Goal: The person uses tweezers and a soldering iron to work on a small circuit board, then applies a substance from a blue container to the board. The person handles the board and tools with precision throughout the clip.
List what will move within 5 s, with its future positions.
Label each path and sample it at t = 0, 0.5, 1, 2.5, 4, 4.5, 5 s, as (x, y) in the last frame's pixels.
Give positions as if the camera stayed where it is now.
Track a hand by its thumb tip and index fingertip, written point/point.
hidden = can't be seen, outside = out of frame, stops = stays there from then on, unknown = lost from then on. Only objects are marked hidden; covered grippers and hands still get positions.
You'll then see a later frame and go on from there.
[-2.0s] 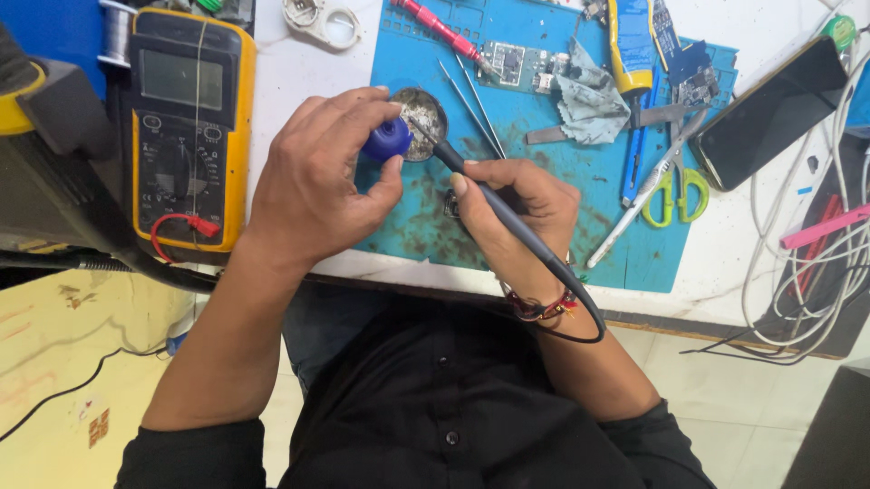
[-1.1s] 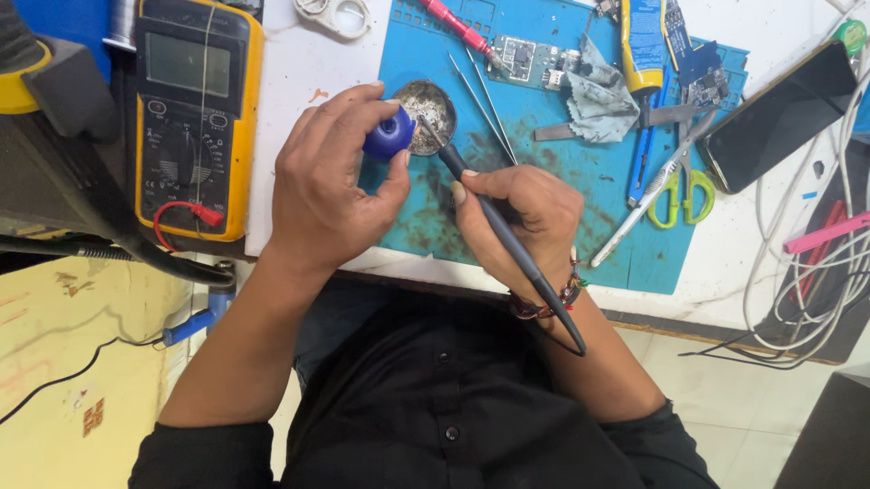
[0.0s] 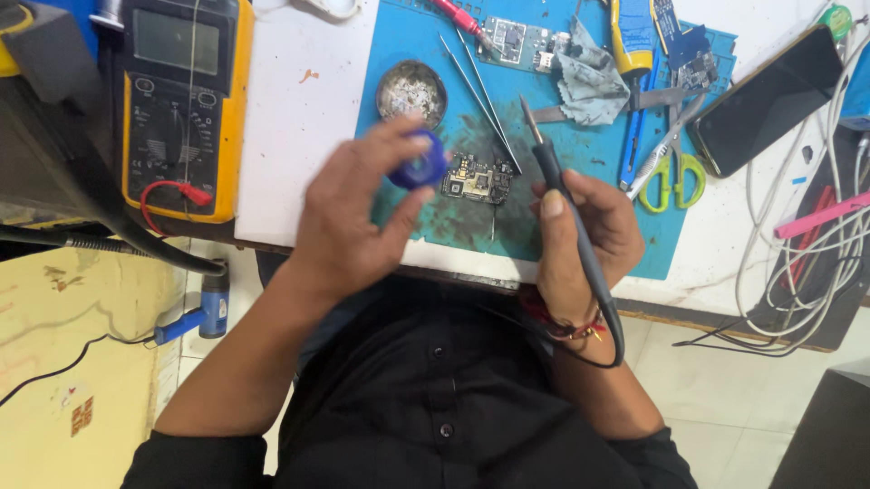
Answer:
round blue container: (417, 160) (422, 187) (414, 196) (423, 195) stops
dark-handled soldering iron: (571, 224) (533, 238) (546, 247) (510, 293) stops
left hand: (428, 189)/(418, 140) (424, 216)/(421, 184) (423, 223)/(410, 165) (426, 222)/(418, 192) stops
right hand: (554, 201)/(570, 181) (506, 217)/(523, 190) (521, 216)/(537, 178) (489, 267)/(502, 266) stops

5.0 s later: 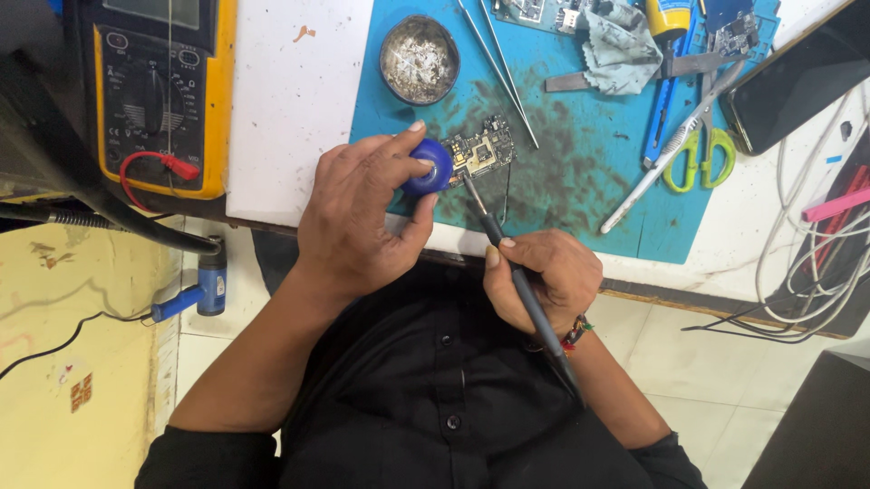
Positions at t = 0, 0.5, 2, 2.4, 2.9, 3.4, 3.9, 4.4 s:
left hand: (429, 197)/(421, 164) (430, 199)/(419, 164) (434, 197)/(413, 170) (442, 196)/(407, 178) (439, 209)/(417, 153) (440, 189)/(411, 167) (436, 191)/(407, 154) (438, 196)/(406, 168)

